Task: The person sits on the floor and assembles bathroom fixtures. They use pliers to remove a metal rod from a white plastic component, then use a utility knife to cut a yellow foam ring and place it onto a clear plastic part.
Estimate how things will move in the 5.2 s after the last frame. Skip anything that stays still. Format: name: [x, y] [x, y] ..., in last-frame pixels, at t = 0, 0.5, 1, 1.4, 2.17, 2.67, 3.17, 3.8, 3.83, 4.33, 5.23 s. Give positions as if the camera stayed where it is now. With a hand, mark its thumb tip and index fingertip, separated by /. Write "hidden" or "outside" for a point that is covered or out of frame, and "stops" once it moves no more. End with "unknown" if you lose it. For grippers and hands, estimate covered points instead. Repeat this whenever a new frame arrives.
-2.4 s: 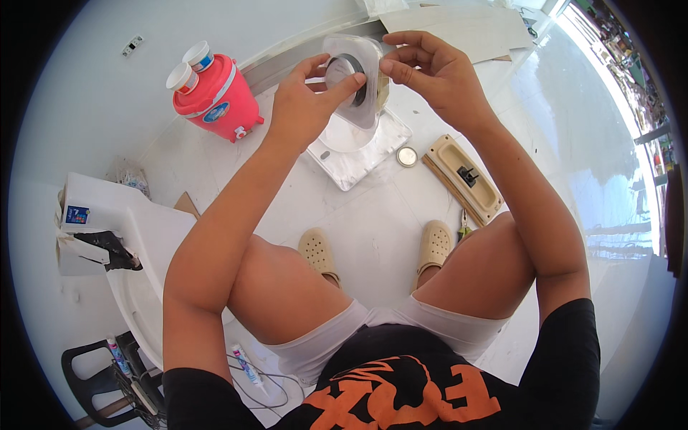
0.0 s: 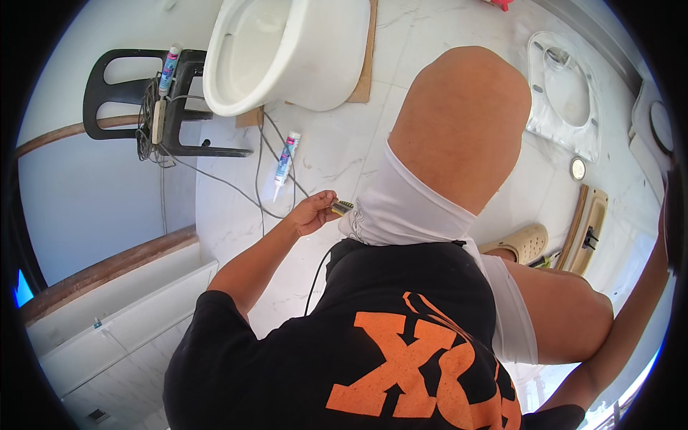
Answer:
yellow foam ring in clear plastic package: hidden hidden hidden [653, 129] hidden [641, 113] [650, 112] [631, 93] [630, 89] hidden hidden
yellow and black utility knife: [339, 206] [336, 194] [357, 216] [347, 202] [334, 107] [322, 196] outside [602, 72] [600, 72] [624, 72] hidden
left hand: [331, 194]/[337, 198] [316, 160]/[344, 185] [379, 228]/[370, 205] [369, 213]/[362, 201] [354, 102]/[347, 105] [338, 220]/[342, 189] outside unknown

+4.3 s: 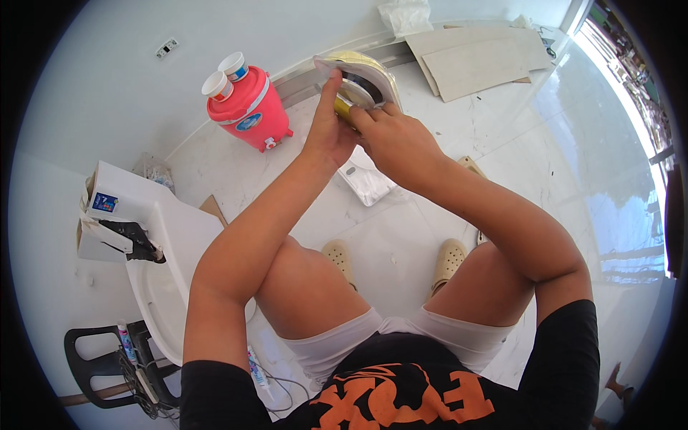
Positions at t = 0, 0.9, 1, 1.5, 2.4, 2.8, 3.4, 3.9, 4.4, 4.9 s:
yellow foam ring in clear plastic package: [360, 82] [339, 100] [342, 103] [349, 107] [348, 108] [365, 116] [384, 142] [378, 145] [370, 146] [368, 146]
yellow and black utility knife: [345, 113] [405, 49] [414, 58] [410, 95] [418, 72] [429, 90] [424, 94] [433, 84] [443, 107] [448, 110]
left hand: [335, 71]/[362, 74] [307, 74]/[352, 85] [310, 76]/[354, 88] [337, 86]/[315, 91] [352, 91]/[314, 76] [375, 104]/[327, 74] [381, 111]/[367, 102] [369, 104]/[359, 100] [358, 101]/[357, 95] [347, 101]/[350, 96]
right hand: [372, 140]/[364, 122] [425, 54]/[407, 63] [428, 59]/[405, 63] [418, 118]/[408, 77] [430, 78]/[418, 82] [401, 105]/[406, 95] [408, 121]/[408, 104] [422, 93]/[419, 93] [433, 113]/[430, 100] [437, 115]/[433, 101]

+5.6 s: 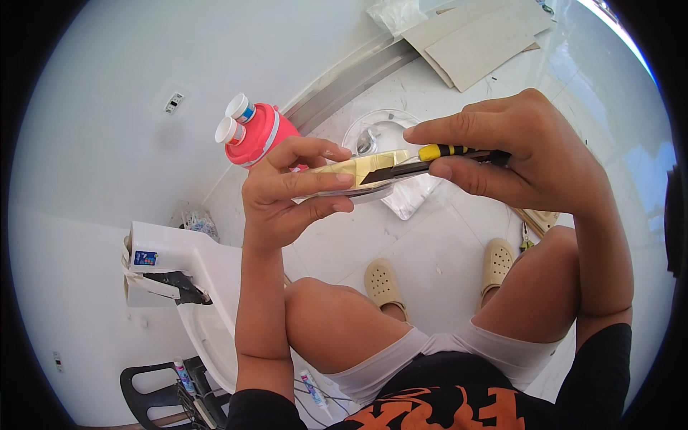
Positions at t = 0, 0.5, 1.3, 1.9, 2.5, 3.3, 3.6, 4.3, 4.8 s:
yellow foam ring in clear plastic package: [360, 176] [364, 177] [359, 181] [362, 185] [384, 154] [454, 139] [454, 153] [354, 141] [328, 137]
yellow and black utility knife: [443, 158] [448, 165] [443, 160] [443, 128] [445, 98] [471, 91] [456, 126] [387, 165] [376, 172]
left hand: [353, 215]/[348, 177] [355, 219]/[349, 183] [342, 211]/[336, 174] [332, 154]/[332, 138] [315, 114]/[327, 107] [430, 128]/[454, 133] [423, 129]/[451, 129] [324, 126]/[367, 109] [276, 127]/[340, 96]
right hand: [444, 174]/[421, 137] [451, 179]/[426, 146] [450, 173]/[429, 141] [442, 150]/[427, 112] [412, 126]/[429, 109] [437, 82]/[440, 82] [434, 131]/[443, 125] [385, 188]/[371, 154] [384, 187]/[357, 151]

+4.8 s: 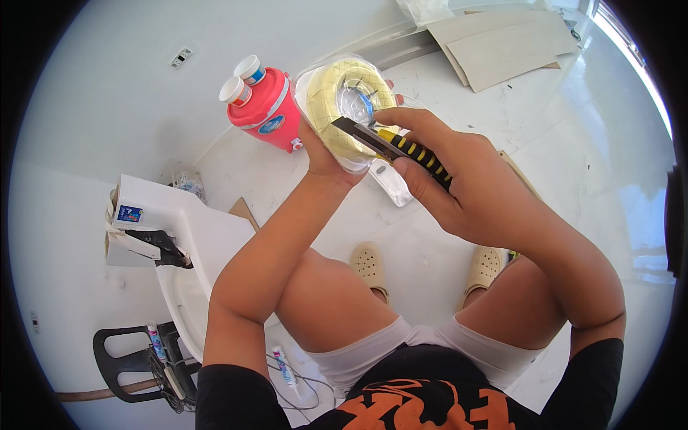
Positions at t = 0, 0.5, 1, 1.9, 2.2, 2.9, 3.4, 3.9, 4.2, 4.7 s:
yellow foam ring in clear plastic package: [346, 107] [358, 114] [354, 117] [353, 116] [345, 113] [338, 114] [332, 114] [332, 118] [334, 119] [328, 117]
yellow and black utility knife: [400, 148] [405, 134] [412, 133] [406, 148] [397, 156] [387, 165] [367, 170] [372, 163] [394, 165] [360, 166]
left hand: [295, 87]/[365, 69] [315, 94]/[361, 70] [325, 92]/[347, 72] [329, 90]/[355, 74] [318, 84]/[347, 69] [305, 83]/[342, 74] [280, 85]/[335, 78] [287, 85]/[344, 77] [297, 84]/[351, 81] [275, 82]/[353, 79]
right hand: [406, 165]/[383, 124] [400, 150]/[383, 108] [409, 144]/[389, 109] [407, 158]/[382, 122] [399, 165]/[374, 133] [395, 174]/[366, 143] [394, 186]/[357, 157] [413, 189]/[368, 167] [420, 186]/[370, 172] [420, 186]/[371, 172]

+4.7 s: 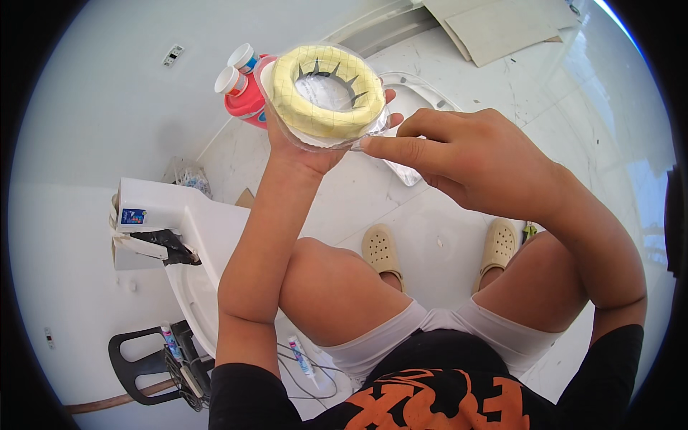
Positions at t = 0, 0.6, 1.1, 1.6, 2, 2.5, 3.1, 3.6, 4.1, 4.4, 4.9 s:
yellow foam ring in clear plastic package: [326, 95] [327, 94] [313, 94] [307, 95] [308, 95] [309, 96] [362, 106] [383, 90] [338, 75] [337, 72] [326, 77]
yellow and black utility knife: [363, 143] [408, 137] [414, 135] [422, 129] [427, 129] [444, 120] [432, 137] [412, 83] [409, 117] [416, 122] [394, 136]
left hand: [265, 64]/[350, 54] [267, 61]/[353, 50] [265, 62]/[347, 48] [264, 64]/[343, 52] [264, 65]/[345, 55] [267, 64]/[346, 57] [305, 73]/[373, 68] [330, 62]/[405, 53] [288, 63]/[338, 34] [286, 58]/[334, 39] [280, 64]/[322, 44]
right hand: [430, 161]/[375, 148] [437, 162]/[379, 149] [442, 155]/[390, 145] [449, 142]/[407, 138] [452, 139]/[412, 136] [468, 131]/[433, 105] [433, 164]/[427, 126] [387, 116]/[402, 81] [427, 132]/[390, 91] [427, 139]/[392, 99] [418, 153]/[378, 116]

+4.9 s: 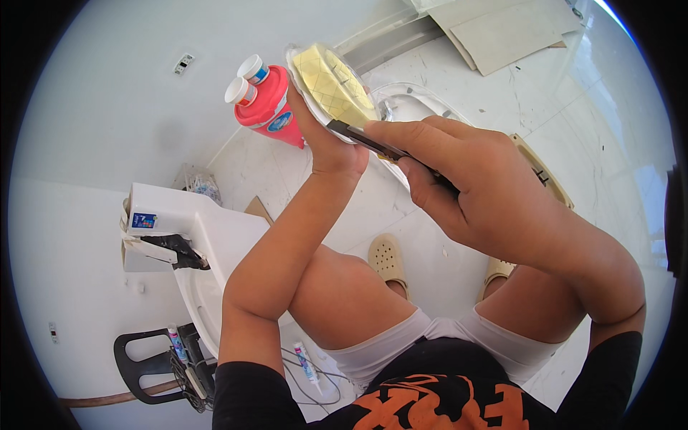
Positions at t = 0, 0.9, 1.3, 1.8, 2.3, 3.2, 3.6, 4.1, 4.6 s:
yellow foam ring in clear plastic package: [331, 91] [361, 111] [395, 99] [388, 96] [371, 87] [366, 76] [355, 93] [339, 66] [341, 55]
yellow and black utility knife: [393, 152] [465, 85] [488, 63] [486, 43] [475, 60] hidden [330, 184] hidden hidden
left hand: [287, 80]/[328, 59] [309, 85]/[358, 67] [339, 87]/[367, 67] [366, 113]/[361, 68] [348, 100]/[340, 61] [348, 87]/[338, 65] [339, 97]/[330, 80] [336, 89]/[326, 70] [353, 94]/[346, 77]
right hand: [416, 167]/[378, 132] [425, 86]/[438, 81] [454, 53]/[459, 62] [466, 51]/[468, 40] [472, 70]/[464, 35] unknown

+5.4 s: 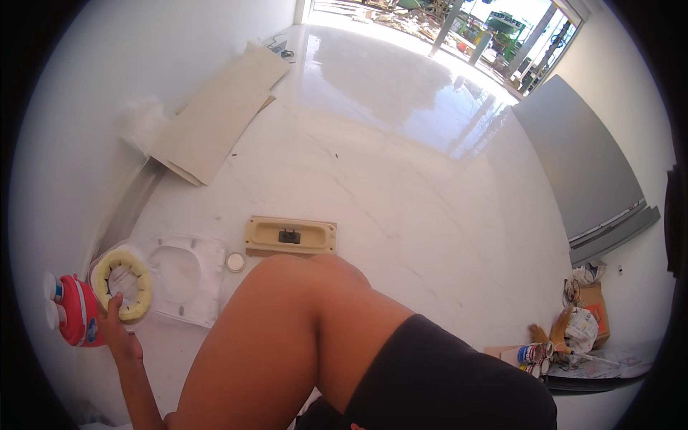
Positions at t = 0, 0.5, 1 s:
yellow and black utility knife: hidden [118, 248] [139, 226]
left hand: [115, 297]/[104, 280] [97, 299]/[103, 281] [108, 296]/[99, 277]
right hand: outside [127, 262]/[123, 245] [151, 229]/[126, 223]

